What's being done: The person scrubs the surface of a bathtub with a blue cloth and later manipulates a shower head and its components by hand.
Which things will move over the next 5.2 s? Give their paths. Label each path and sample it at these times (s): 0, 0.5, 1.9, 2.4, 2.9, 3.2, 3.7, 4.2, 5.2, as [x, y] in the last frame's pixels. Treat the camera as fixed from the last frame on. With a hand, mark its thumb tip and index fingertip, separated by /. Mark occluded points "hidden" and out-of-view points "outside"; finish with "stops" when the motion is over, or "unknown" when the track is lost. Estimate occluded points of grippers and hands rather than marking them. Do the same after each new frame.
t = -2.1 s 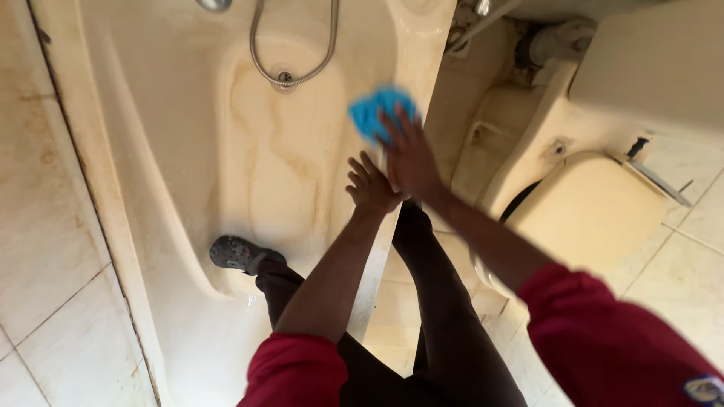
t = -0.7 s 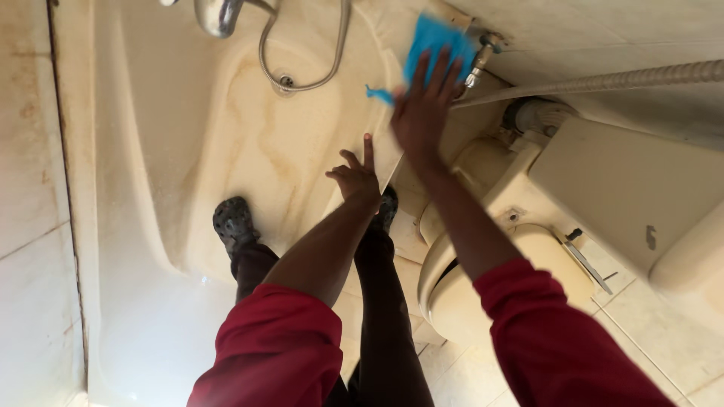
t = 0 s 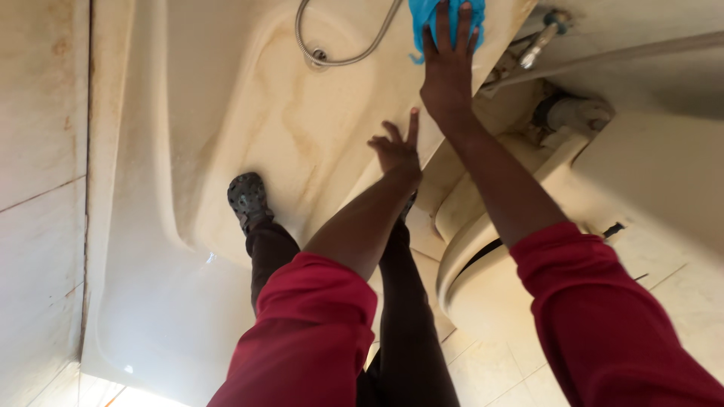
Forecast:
blue cloth: [446, 20] [373, 152] [427, 95] [447, 67] [352, 225] [314, 291] [311, 297] [294, 332] [303, 324]
left hand: [409, 167]/[411, 110] [337, 190]/[319, 166] [390, 228]/[358, 184] [391, 227]/[362, 183] [339, 293]/[313, 276] [326, 337]/[299, 323] [317, 350]/[291, 341] [329, 347]/[300, 344] [318, 363]/[295, 361]
right hand: [441, 65]/[427, 28] [365, 179]/[368, 163] [419, 125]/[420, 104] [444, 76]/[435, 49] [343, 243]/[345, 218] [321, 303]/[308, 292] [315, 306]/[302, 295] [311, 347]/[288, 340] [322, 327]/[299, 335]

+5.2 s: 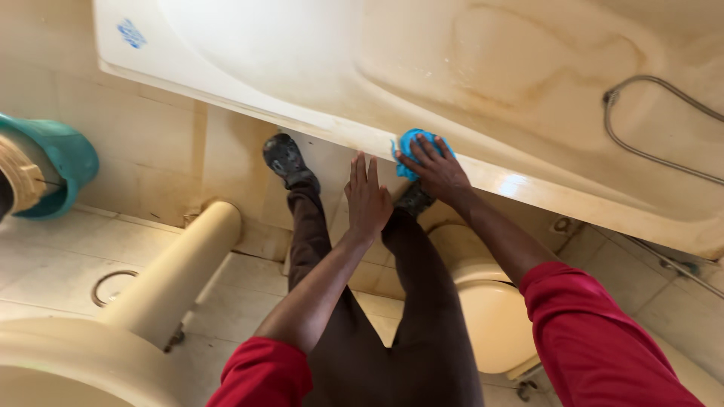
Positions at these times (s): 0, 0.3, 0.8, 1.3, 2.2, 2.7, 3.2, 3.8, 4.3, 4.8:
blue cloth: [421, 153] [325, 123] [156, 67] outside outside outside outside outside outside outside
left hand: [383, 189]/[372, 157] [306, 174]/[293, 143] [157, 101]/[132, 77] [148, 72]/[90, 29] outside outside outside outside outside outside
right hand: [420, 177]/[400, 150] [332, 143]/[298, 128] [160, 90]/[131, 73] outside unknown

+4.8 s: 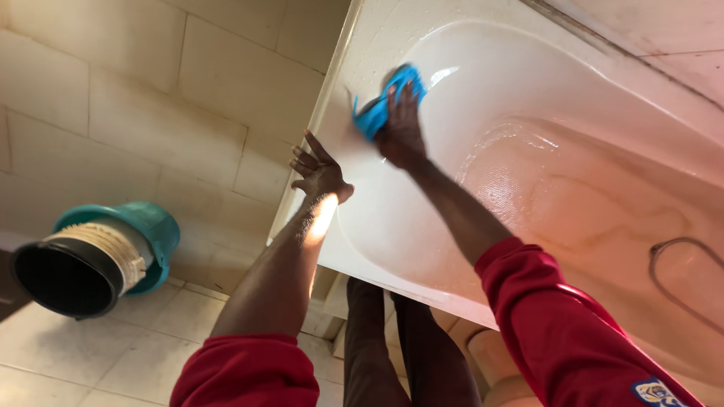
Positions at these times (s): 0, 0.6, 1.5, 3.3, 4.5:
blue cloth: [390, 99] [378, 176] [426, 154] [410, 205] [461, 103]
left hand: [354, 186]/[304, 134] [358, 188]/[306, 136] [355, 185]/[309, 131] [385, 182]/[398, 162] [398, 170]/[398, 133]
right hand: [382, 125]/[402, 86] [369, 187]/[385, 160] [408, 165]/[417, 147] [387, 215]/[393, 199] [446, 104]/[456, 96]

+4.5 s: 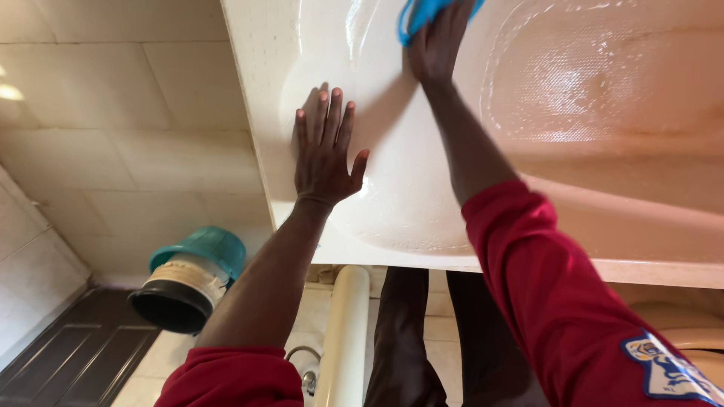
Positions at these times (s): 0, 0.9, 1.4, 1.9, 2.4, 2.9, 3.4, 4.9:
blue cloth: [432, 14] [433, 117] [415, 105] [525, 190] [402, 161] [615, 168] [479, 109] [393, 97]
left hand: [365, 149]/[347, 103] [368, 143]/[353, 99] [366, 142]/[350, 99] [359, 143]/[354, 112] [491, 213]/[492, 194] [573, 203]/[585, 183] [558, 167]/[553, 143] [572, 126]/[582, 95]
right hand: [412, 25]/[423, 5] [411, 132]/[440, 102] [398, 126]/[415, 92] [515, 207]/[511, 185] [404, 183]/[399, 155] [614, 178]/[614, 167] [483, 126]/[481, 100] [410, 122]/[392, 106]

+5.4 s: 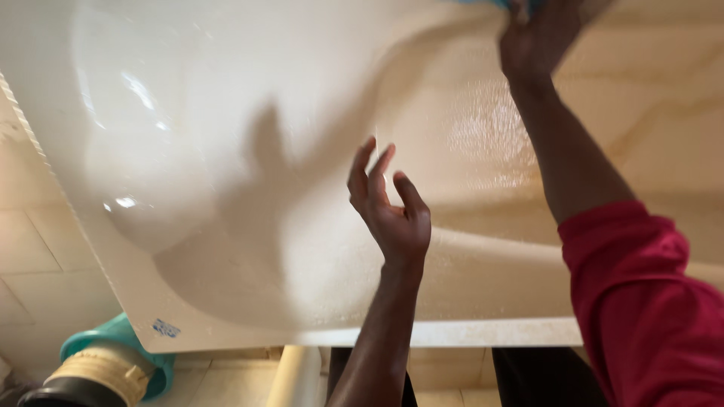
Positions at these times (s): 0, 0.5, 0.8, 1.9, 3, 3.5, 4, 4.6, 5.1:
blue cloth: [509, 3] outside outside outside outside outside outside [717, 8] [605, 10]
left hand: [397, 177]/[388, 148] [394, 164]/[387, 130] [395, 163]/[390, 129] [533, 86]/[488, 60] outside outside outside outside outside
right hand: [517, 2]/outside [314, 48]/outside outside outside outside outside outside outside [607, 20]/[611, 15]

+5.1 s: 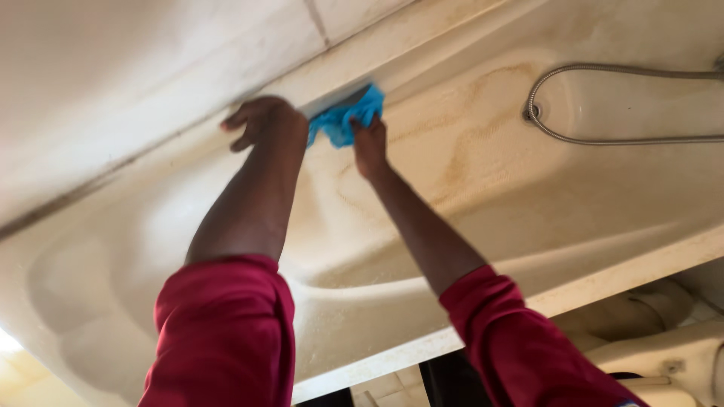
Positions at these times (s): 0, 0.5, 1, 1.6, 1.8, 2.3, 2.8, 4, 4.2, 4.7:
blue cloth: [347, 115] [294, 93] [103, 257] [182, 219] [206, 300] [312, 352] outside outside outside outside
left hand: [223, 123]/[233, 142] [263, 185]/[228, 178] [170, 323]/[146, 316] [200, 345]/[177, 336] [198, 356]/[180, 345] outside outside outside outside outside
right hand: [351, 120]/[354, 115] [274, 110]/[286, 77] [111, 297]/[85, 269] [199, 257]/[173, 246] [224, 328]/[209, 302] [310, 365]/[313, 354] outside outside outside outside

